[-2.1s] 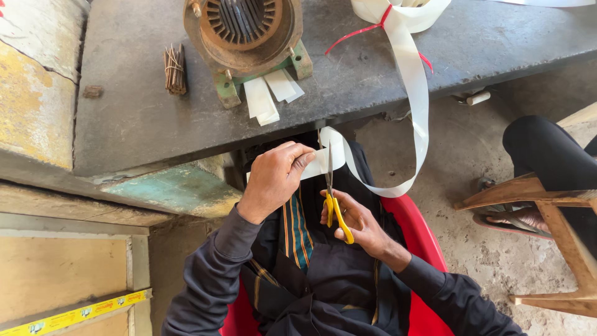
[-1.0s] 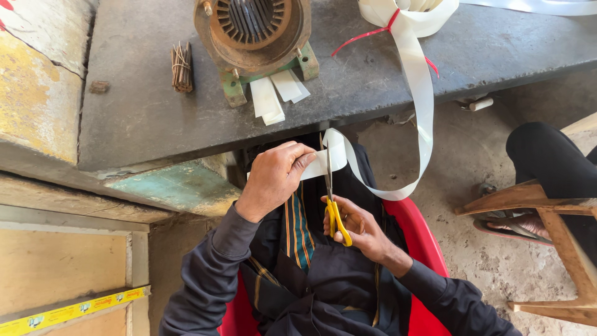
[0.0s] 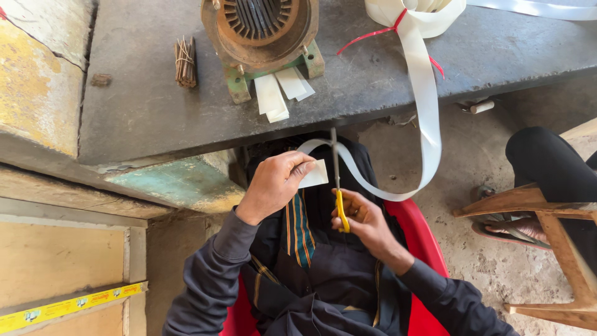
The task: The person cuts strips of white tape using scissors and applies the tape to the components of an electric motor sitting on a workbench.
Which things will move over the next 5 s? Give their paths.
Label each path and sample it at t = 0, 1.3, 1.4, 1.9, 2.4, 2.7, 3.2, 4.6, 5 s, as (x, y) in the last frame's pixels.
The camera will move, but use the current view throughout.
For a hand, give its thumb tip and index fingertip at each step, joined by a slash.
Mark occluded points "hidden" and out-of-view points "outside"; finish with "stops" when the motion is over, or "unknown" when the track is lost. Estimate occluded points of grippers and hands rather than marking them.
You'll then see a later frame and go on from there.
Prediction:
yellow-handled scissors: (339, 190) (345, 232) stops
long white tape from a coil: (427, 110) (427, 110) (427, 110) (427, 110) (427, 110) (427, 110) (425, 103) (386, 118) (387, 115)
short white tape strip: (312, 175) (284, 190) (277, 184) (276, 197) (275, 199) (273, 196) (285, 210) (272, 188) (279, 183)
short white tape strip: (315, 173) (296, 204) (299, 191) (306, 95) (286, 89) stops
left hand: (314, 165)/(313, 159) (280, 191)/(286, 185) (272, 188)/(276, 180) (275, 187)/(278, 181) (272, 193)/(280, 192) (269, 185)/(276, 182) (278, 189)/(287, 189) (260, 182)/(225, 155) (274, 173)/(291, 164)
right hand: (338, 220)/(336, 190) (328, 190)/(326, 188) (338, 181)/(335, 177) (330, 103)/(333, 106) (311, 109)/(309, 105) (313, 105)/(302, 100) (329, 153)/(326, 145) (291, 217)/(288, 194) (297, 202)/(290, 202)

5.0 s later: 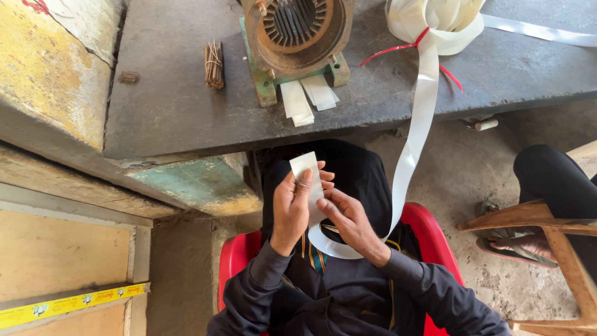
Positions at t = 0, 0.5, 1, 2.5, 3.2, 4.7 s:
long white tape from a coil: (421, 123) (419, 124) (418, 125) (417, 125) (416, 123) (439, 120)
short white tape strip: (308, 184) (306, 189) (307, 193) (308, 195) (305, 195) (317, 201)
left hand: (307, 173)/(322, 165) (302, 175)/(319, 167) (303, 183)/(320, 172) (302, 185)/(320, 174) (297, 184)/(318, 176) (339, 197)/(334, 193)
right hand: (323, 203)/(314, 203) (317, 216)/(312, 210) (317, 220)/(310, 214) (317, 222)/(310, 215) (315, 225)/(308, 217) (340, 206)/(343, 199)

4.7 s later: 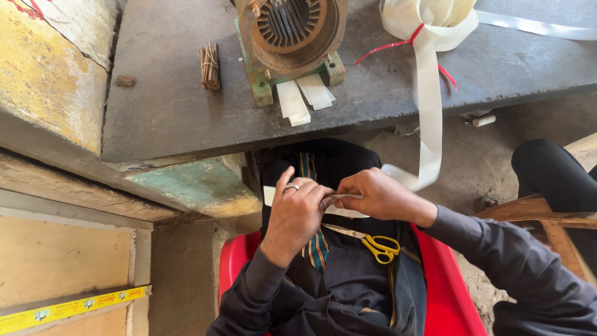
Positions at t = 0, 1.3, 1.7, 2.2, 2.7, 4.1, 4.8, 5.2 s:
yellow-handled scissors: (367, 240) (352, 234) (336, 235) (339, 214) (359, 172) stops
long white tape from a coil: (430, 117) (429, 109) (427, 109) (431, 109) (429, 106) stops
short white tape strip: (312, 201) (295, 175) (307, 182) (318, 179) (339, 134) (342, 134) (341, 135) (342, 140)
left hand: (333, 197)/(329, 193) (293, 165)/(291, 164) (306, 172)/(305, 171) (319, 169)/(317, 167) (342, 123)/(340, 121) (350, 124)/(348, 121) (347, 124)/(346, 121) (348, 130)/(346, 126)
right hand: (335, 205)/(338, 198) (351, 268)/(339, 242) (346, 275)/(324, 236) (345, 248)/(327, 213) (357, 205)/(339, 170) (361, 204)/(343, 170) (356, 207)/(343, 175) (355, 206)/(343, 174)

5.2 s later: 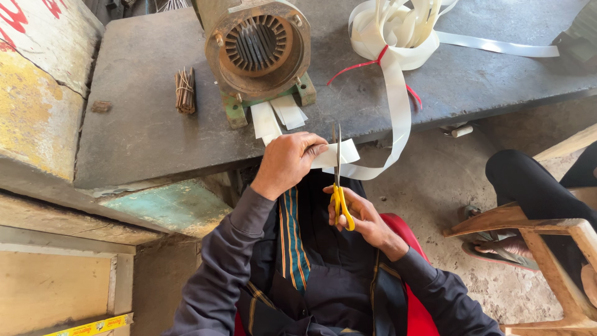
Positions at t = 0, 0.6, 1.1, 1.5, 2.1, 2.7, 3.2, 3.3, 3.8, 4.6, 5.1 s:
yellow-handled scissors: (339, 189) (340, 226) (354, 265) stops
long white tape from a coil: (400, 119) (390, 108) (390, 108) (390, 108) (390, 108) (390, 108) (371, 110) (382, 107) (426, 117) (411, 131) (420, 121)
short white tape strip: (321, 157) (304, 165) (298, 198) (298, 201) (241, 184) (241, 191) (312, 226) (337, 229) (300, 199) (358, 258) (327, 197)
short white tape strip: hidden (306, 164) (300, 197) (302, 204) (285, 113) (291, 109) stops
left hand: (326, 147)/(325, 143) (307, 154)/(305, 150) (296, 189)/(294, 189) (300, 196)/(299, 194) (239, 176)/(238, 170) (239, 174)/(237, 168) (315, 198)/(318, 198) (326, 201)/(331, 200) (273, 189)/(277, 191) (354, 260)/(360, 254) (321, 200)/(320, 191)
right hand: (337, 220)/(326, 189) (353, 252)/(351, 225) (338, 251)/(331, 234) (326, 195)/(323, 189) (312, 128)/(304, 121) (321, 143)/(320, 128) (360, 166)/(364, 167) (349, 164)/(349, 163) (386, 181)/(381, 179) (347, 206)/(338, 195) (347, 176)/(326, 160)

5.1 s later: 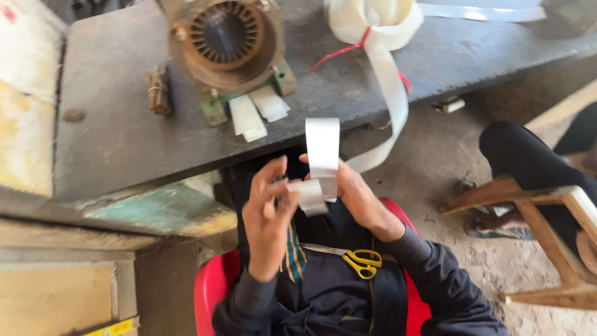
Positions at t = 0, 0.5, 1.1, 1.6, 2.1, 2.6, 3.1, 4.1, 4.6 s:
long white tape from a coil: (397, 110) (385, 108) (387, 106) (392, 107) (394, 106) (394, 107) (393, 108) (391, 108) (421, 110)
short white tape strip: (309, 196) (305, 191) (300, 188) (300, 189) (299, 189) (300, 190) (299, 190) (272, 191) (281, 201)
left hand: (303, 199)/(302, 190) (294, 173)/(284, 144) (292, 167)/(309, 150) (295, 168)/(303, 144) (295, 169)/(306, 146) (296, 169)/(308, 147) (294, 170)/(307, 149) (247, 167)/(255, 148) (286, 195)/(265, 166)
right hand: (328, 172)/(308, 156) (308, 202)/(295, 207) (308, 201)/(300, 205) (308, 204)/(299, 207) (308, 204)/(298, 207) (308, 204)/(299, 209) (308, 205)/(301, 212) (301, 211)/(296, 215) (307, 207)/(310, 204)

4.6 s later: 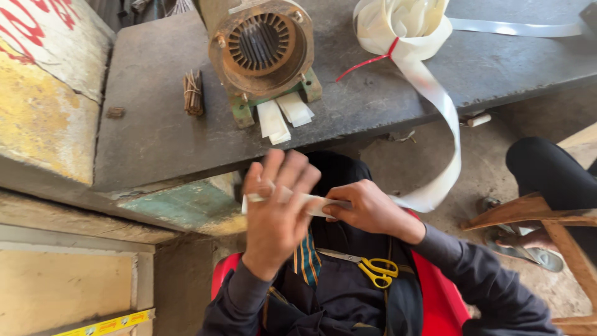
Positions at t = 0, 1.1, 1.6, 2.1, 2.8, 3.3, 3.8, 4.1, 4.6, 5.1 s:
yellow-handled scissors: (365, 263) (363, 266) (360, 267) (352, 248) (337, 209) (338, 210) (337, 213) (339, 211) (339, 210) (351, 250)
long white tape from a coil: (451, 119) (500, 148) (507, 150) (507, 133) (510, 153) (512, 153) (513, 154) (513, 165) (476, 146) (476, 146)
short white tape strip: (303, 203) (309, 193) (311, 191) (313, 179) (319, 178) (321, 179) (319, 181) (321, 184) (320, 190) (311, 199)
left hand: (310, 197)/(291, 168) (311, 184)/(306, 185) (314, 183)/(308, 184) (314, 171)/(311, 171) (323, 169)/(317, 170) (324, 172)/(319, 171) (323, 173)/(320, 171) (325, 176)/(322, 175) (327, 181)/(323, 180) (315, 193)/(311, 192)
right hand: (328, 211)/(330, 209) (379, 279)/(370, 254) (376, 286)/(364, 263) (367, 292)/(338, 248) (347, 248)/(322, 210) (348, 250)/(324, 210) (342, 250)/(326, 213) (342, 250)/(328, 212) (337, 246)/(328, 210) (368, 266)/(359, 254)

